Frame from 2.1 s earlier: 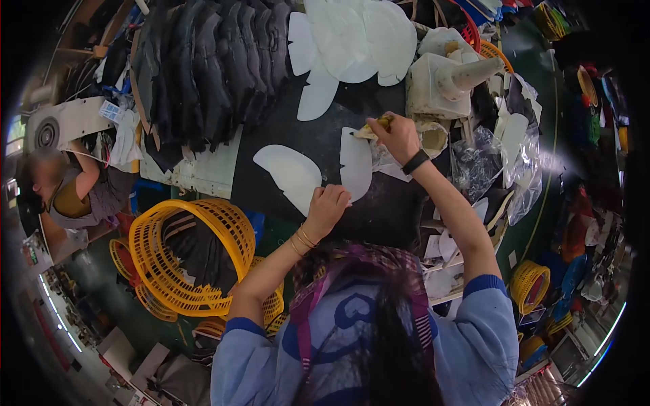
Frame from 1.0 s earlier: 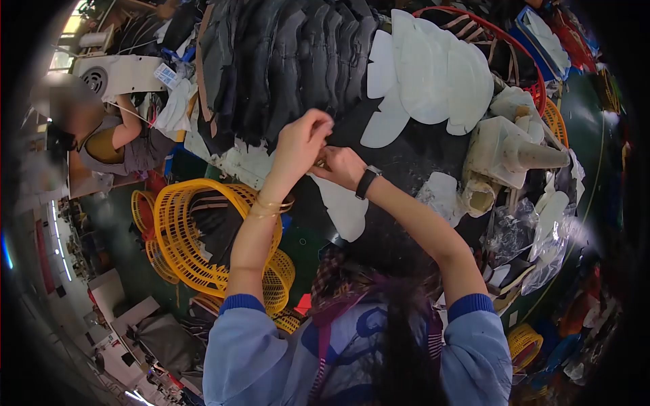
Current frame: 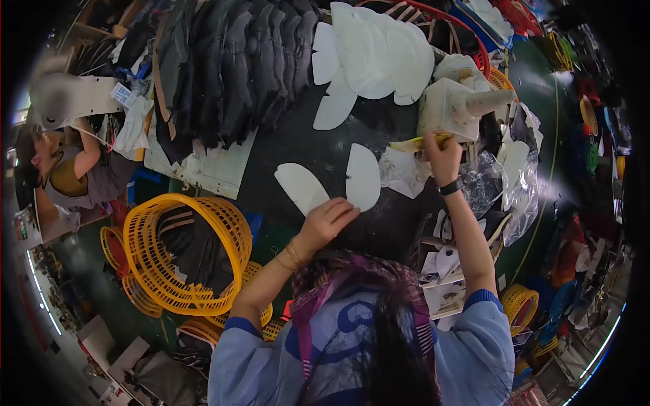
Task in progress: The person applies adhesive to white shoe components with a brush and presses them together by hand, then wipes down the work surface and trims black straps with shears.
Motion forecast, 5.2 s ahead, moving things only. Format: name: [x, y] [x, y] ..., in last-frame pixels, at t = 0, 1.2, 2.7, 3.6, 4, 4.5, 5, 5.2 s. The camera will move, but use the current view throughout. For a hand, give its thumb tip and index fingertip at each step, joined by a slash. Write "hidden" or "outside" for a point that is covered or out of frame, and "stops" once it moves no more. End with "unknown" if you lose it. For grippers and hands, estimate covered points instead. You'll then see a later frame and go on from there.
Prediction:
yellow glue brush: [418, 142] [455, 166] [381, 150] [396, 146] [412, 166] [366, 192] [453, 158] [450, 167]
white notched shoe piece: [363, 178] [408, 51] hidden hidden hidden hidden hidden hidden
white notched shoe piece: [303, 188] [303, 188] [347, 174] [380, 176] [365, 66] hidden hidden hidden
white notched shoe piece: hidden hidden hidden [336, 169] [336, 169] [336, 169] [346, 169] [386, 169]
left hand: [346, 218]/[356, 211] [409, 97]/[425, 87] [324, 150]/[323, 146] [360, 216]/[362, 212] [322, 87]/[325, 81] [314, 157]/[312, 134] [317, 163]/[317, 154] [363, 206]/[372, 200]
right hand: [423, 133]/[425, 140] [458, 166]/[462, 166] [381, 149]/[390, 148] [395, 140]/[407, 147] [412, 159]/[416, 163] [361, 194]/[372, 187] [444, 153]/[454, 156] [443, 163]/[450, 165]

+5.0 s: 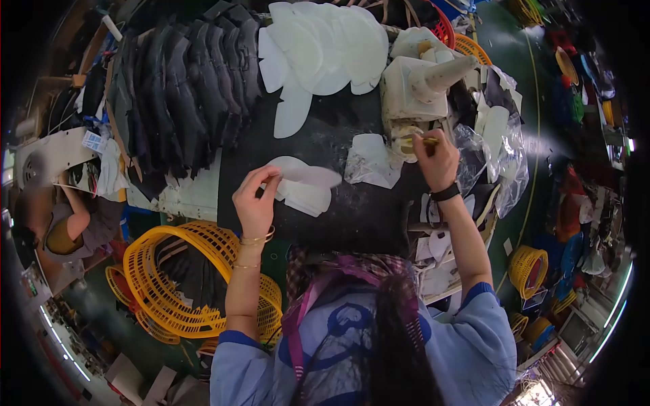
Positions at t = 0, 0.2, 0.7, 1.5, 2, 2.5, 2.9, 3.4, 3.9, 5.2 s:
yellow glue brush: [421, 141] [420, 151] [359, 200] [304, 163] [298, 160] [413, 144] [350, 192] [363, 157] [413, 154] [428, 143]
white notched shoe piece: [308, 177] [352, 167] [350, 173] [359, 49] hidden hidden hidden hidden hidden hidden
white notched shoe piece: hidden [296, 179] [296, 179] [296, 179] [300, 183] [309, 151] [343, 166] [343, 170] [303, 34] hidden
left hand: [277, 177]/[275, 168] [334, 210]/[341, 202] [334, 213]/[336, 207] [353, 77]/[363, 67] [278, 182]/[266, 161] [302, 193]/[304, 186] [335, 211]/[333, 207] [334, 212]/[338, 207] [291, 60]/[296, 53] [274, 193]/[259, 170]
right hand: [410, 138]/[422, 139] [412, 148]/[421, 149] [360, 199]/[371, 196] [306, 169]/[306, 158] [290, 160]/[301, 151] [404, 141]/[416, 143] [352, 199]/[356, 192] [364, 163]/[372, 158] [405, 150]/[414, 154] [419, 143]/[427, 144]

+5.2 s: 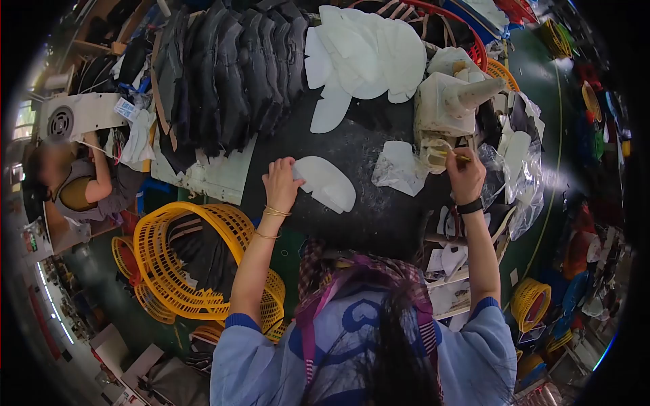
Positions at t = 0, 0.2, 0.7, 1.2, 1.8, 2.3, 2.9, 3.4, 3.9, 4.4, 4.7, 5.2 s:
yellow glue brush: [455, 155] [443, 166] [439, 172] [458, 168] [374, 213] [410, 175] [348, 184] [424, 159] [376, 162] [407, 148] [438, 176] [439, 176]
white notched shoe piece: [326, 182] [326, 182] [326, 182] [338, 160] [368, 179] [342, 61] hidden hidden hidden hidden hidden hidden
white shoe piece with handwriting: hidden hidden hidden [319, 184] [319, 184] [319, 184] [319, 184] [323, 189] [365, 183] [365, 179] [347, 65] [330, 42]
left hand: [302, 185]/[291, 161] [303, 178]/[292, 155] [305, 182]/[301, 161] [303, 174]/[303, 162] [351, 217]/[352, 209] [313, 83]/[309, 81] [291, 180]/[281, 164] [292, 178]/[292, 171] [351, 221]/[354, 215] [350, 211]/[354, 208] [313, 70]/[310, 66] [311, 112]/[309, 84]
right hand: [446, 154]/[454, 156] [438, 163]/[449, 163] [433, 169]/[444, 169] [450, 165]/[457, 167] [373, 213]/[383, 209] [416, 167]/[417, 172] [343, 188]/[350, 180] [422, 153]/[432, 155] [377, 168]/[384, 163] [404, 149]/[412, 146] [447, 195]/[440, 177] [408, 242]/[402, 231]

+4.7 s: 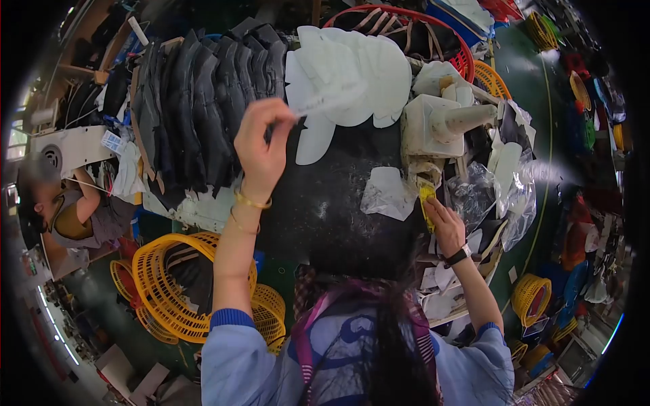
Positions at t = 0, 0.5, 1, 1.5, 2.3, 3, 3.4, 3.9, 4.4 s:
white shoe piece with handwriting: [327, 101] [310, 66] stops
left hand: [290, 117]/[286, 114] [294, 147]/[289, 120] [294, 278]/[290, 282] [296, 273]/[294, 275] [289, 271]/[288, 271] [290, 269]/[293, 270] [339, 192]/[337, 169] [366, 284]/[370, 264] [366, 251]/[360, 224]
right hand: [436, 220]/[428, 203] [399, 267]/[392, 258] [290, 216]/[283, 181] [345, 251]/[347, 218] [323, 251]/[331, 218] [313, 225]/[323, 188] [339, 255]/[349, 231] [313, 204]/[316, 179] [378, 265]/[373, 252]

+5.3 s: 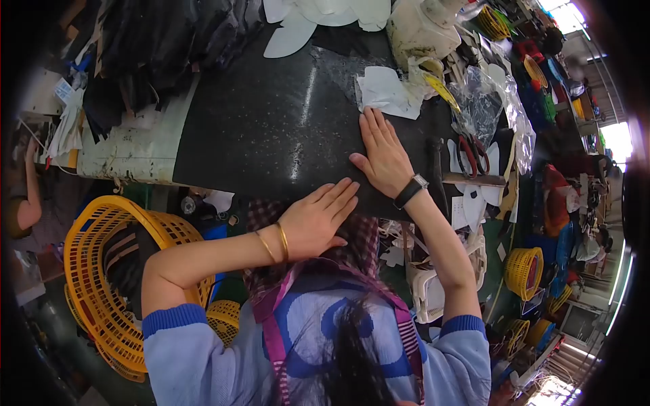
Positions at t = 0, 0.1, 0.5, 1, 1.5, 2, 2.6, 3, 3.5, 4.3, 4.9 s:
pile of white shoe pieces: [330, 10] [330, 10] [330, 10] [330, 10] [330, 10] [330, 10] [330, 10] outside outside outside outside
left hand: [345, 240]/[354, 200] [333, 237]/[343, 209] [313, 179]/[318, 164] [350, 200]/[360, 165] [251, 229]/[242, 226] [180, 214]/[176, 205] [295, 47]/[293, 41] outside outside [274, 49]/[268, 44] [251, 50]/[254, 47]
right hand: [352, 154]/[364, 117] [357, 201]/[360, 157] [367, 214]/[375, 169] [374, 242]/[373, 206] [376, 206]/[374, 203] [257, 241]/[249, 221] [331, 38]/[365, 26] [313, 41]/[349, 14] [308, 41]/[318, 19] [309, 54]/[301, 31] [309, 59]/[308, 48]

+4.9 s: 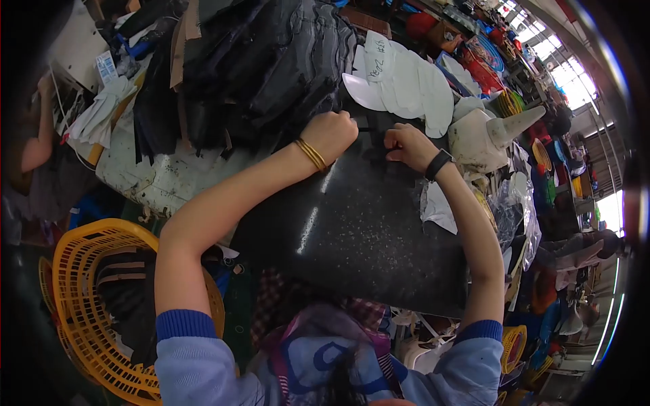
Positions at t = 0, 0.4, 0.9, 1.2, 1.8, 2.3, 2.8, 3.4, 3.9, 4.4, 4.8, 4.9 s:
bunch of short black straps: [376, 142] [385, 162] [375, 187] [376, 184] [372, 195] [371, 217] [385, 208] [398, 231] [383, 228] [359, 222] [374, 231] [376, 228]
short black strap: hidden hidden hidden hidden hidden hidden hidden [400, 171] [395, 178] [377, 191] [377, 225] [380, 223]
left hand: [340, 131]/[343, 127] [359, 163]/[373, 150] [350, 185]/[358, 152] [347, 175]/[352, 157] [358, 208]/[367, 187] [360, 213]/[362, 206] [379, 213]/[382, 206] [382, 225]/[388, 220] [368, 226]/[370, 219] [348, 213]/[352, 208] [359, 225]/[367, 217] [357, 227]/[366, 218]
right hand: [389, 157]/[391, 146] [391, 149]/[378, 150] [387, 197]/[377, 180] [386, 197]/[383, 181] [388, 198]/[386, 190] [407, 183]/[411, 174] [393, 210]/[390, 203] [412, 179]/[418, 171] [402, 190]/[406, 182] [387, 206]/[384, 191] [393, 196]/[386, 184] [400, 163]/[397, 153]

